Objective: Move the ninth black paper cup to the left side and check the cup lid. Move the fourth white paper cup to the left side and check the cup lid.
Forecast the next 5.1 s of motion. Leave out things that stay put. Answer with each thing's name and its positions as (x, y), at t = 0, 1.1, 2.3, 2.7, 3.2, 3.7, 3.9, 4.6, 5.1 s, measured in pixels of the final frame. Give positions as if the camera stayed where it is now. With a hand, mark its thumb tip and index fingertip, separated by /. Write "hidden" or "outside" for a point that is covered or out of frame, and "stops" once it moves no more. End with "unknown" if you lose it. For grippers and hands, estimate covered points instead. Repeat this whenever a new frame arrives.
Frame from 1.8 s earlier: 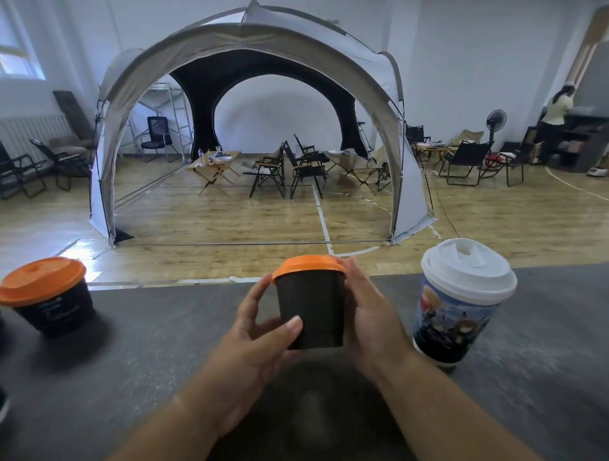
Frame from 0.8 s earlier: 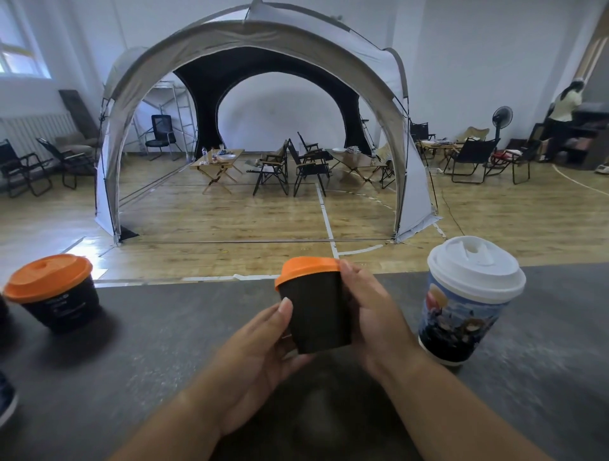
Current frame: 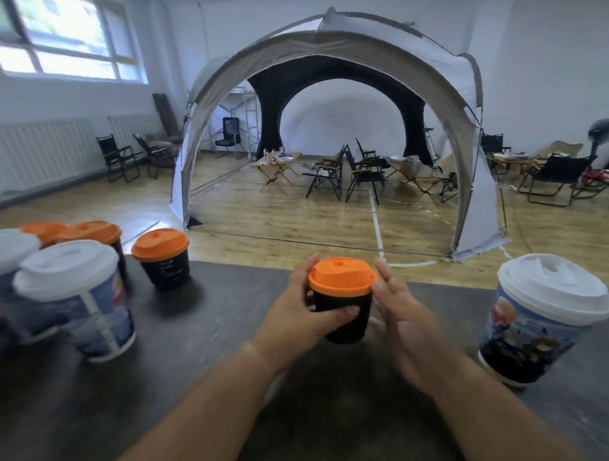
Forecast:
black paper cup with orange lid: (342, 298) (42, 379) stops
illustrated paper cup with white lid: (538, 320) hidden (439, 341) (408, 343) (407, 343) (410, 346) (414, 343) (405, 347) (401, 350)
left hand: (367, 315)/(330, 255) (48, 448)/outside (460, 308)/(422, 256) (437, 331)/(404, 276) (435, 329)/(397, 271) (445, 328)/(400, 269) (425, 318)/(385, 267) (370, 277)/(375, 277) (382, 259)/(413, 262)
right hand: (374, 280)/(366, 255) (107, 371)/(95, 370) (522, 345)/(467, 309) (447, 269)/(414, 283) (457, 296)/(426, 288) (440, 318)/(437, 283) (439, 317)/(430, 283) (456, 305)/(416, 284) (438, 293)/(393, 281)

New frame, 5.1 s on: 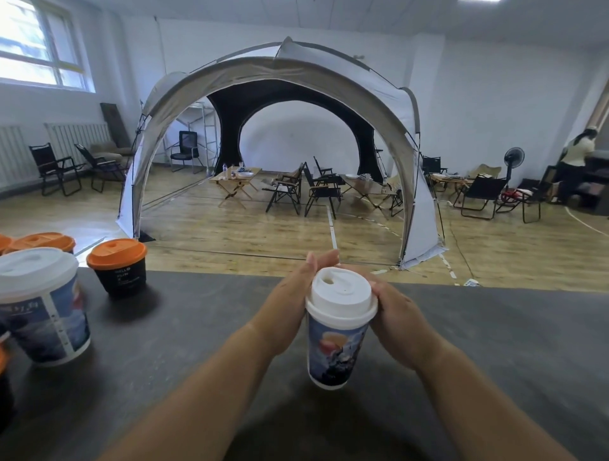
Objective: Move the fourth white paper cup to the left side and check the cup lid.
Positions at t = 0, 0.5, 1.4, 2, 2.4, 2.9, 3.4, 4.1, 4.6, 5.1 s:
illustrated paper cup with white lid: (337, 328) (340, 328) (348, 325) (349, 321) (347, 312) (350, 280) (361, 285) (352, 279) (353, 282) (351, 277)
left hand: (317, 254)/(342, 257) (310, 267)/(339, 277) (324, 270)/(346, 274) (333, 278)/(342, 279) (332, 275)/(340, 271) (343, 276)/(338, 256) (351, 294)/(363, 294) (348, 293)/(346, 286) (349, 291)/(343, 281) (344, 285)/(351, 287)
right hand: (361, 280)/(329, 273) (353, 289)/(347, 275) (341, 292)/(367, 258) (345, 295)/(361, 257) (345, 296)/(370, 255) (384, 243)/(364, 237) (377, 248)/(355, 256) (363, 255)/(368, 244) (358, 261)/(365, 252) (361, 262)/(368, 248)

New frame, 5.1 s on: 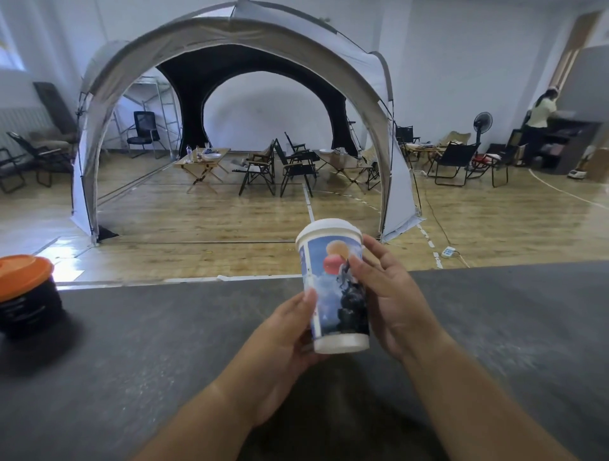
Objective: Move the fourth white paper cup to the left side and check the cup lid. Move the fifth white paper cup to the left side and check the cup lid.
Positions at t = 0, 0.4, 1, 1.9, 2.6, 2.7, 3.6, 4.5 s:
illustrated paper cup with white lid: (334, 286) (339, 286) (342, 276) (223, 287) (97, 273) stops
left hand: (325, 300)/(334, 294) (338, 322)/(316, 277) (325, 309)/(329, 297) (239, 330)/(197, 286) (145, 314)/(61, 303) (185, 320)/(117, 303) outside outside
right hand: (346, 261)/(352, 239) (344, 258)/(349, 238) (357, 253)/(338, 246) (280, 277)/(229, 311) (202, 272)/(188, 294) (257, 268)/(233, 289) outside outside

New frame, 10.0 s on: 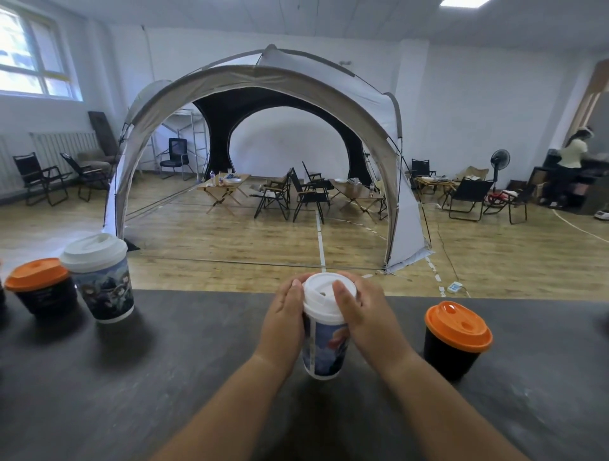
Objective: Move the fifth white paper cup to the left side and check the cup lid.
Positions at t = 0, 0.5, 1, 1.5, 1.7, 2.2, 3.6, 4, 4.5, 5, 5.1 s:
illustrated paper cup with white lid: (326, 326) (329, 326) (333, 327) (340, 329) (341, 329) (342, 329) (337, 303) (334, 293) (336, 290) (333, 291) (331, 288)
left hand: (301, 285)/(319, 283) (305, 284)/(326, 282) (312, 284)/(328, 284) (320, 286)/(332, 288) (313, 276)/(339, 272) (318, 273)/(345, 278) (337, 314)/(337, 311) (332, 315)/(328, 297) (330, 313)/(334, 301) (329, 315)/(328, 299) (330, 318)/(322, 298)
right hand: (330, 276)/(327, 277) (318, 304)/(336, 272) (321, 298)/(346, 263) (326, 301)/(350, 262) (335, 303)/(363, 255) (325, 310)/(352, 261) (346, 267)/(342, 268) (342, 277)/(351, 261) (344, 275)/(345, 266) (342, 276)/(330, 272) (340, 272)/(340, 268)

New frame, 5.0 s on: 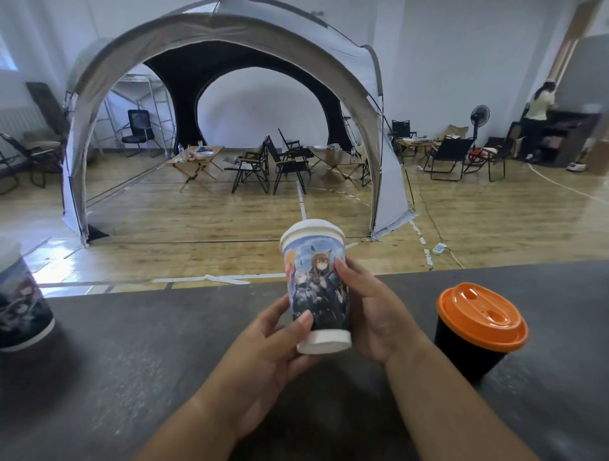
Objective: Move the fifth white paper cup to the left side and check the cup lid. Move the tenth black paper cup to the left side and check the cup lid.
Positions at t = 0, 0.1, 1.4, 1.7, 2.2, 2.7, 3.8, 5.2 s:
illustrated paper cup with white lid: (317, 286) (314, 282) (312, 284) (316, 284) (313, 286) (307, 276) (31, 366) hidden
left hand: (312, 322)/(311, 294) (315, 326)/(304, 293) (311, 323)/(299, 295) (310, 324)/(311, 302) (310, 327)/(313, 305) (311, 323)/(291, 288) (74, 397)/(9, 344) (489, 311)/(428, 280)
right hand: (327, 264)/(312, 257) (324, 259)/(325, 251) (327, 265)/(316, 255) (330, 264)/(314, 259) (329, 266)/(308, 263) (324, 270)/(307, 260) (108, 330)/(29, 381) (558, 294)/(520, 289)

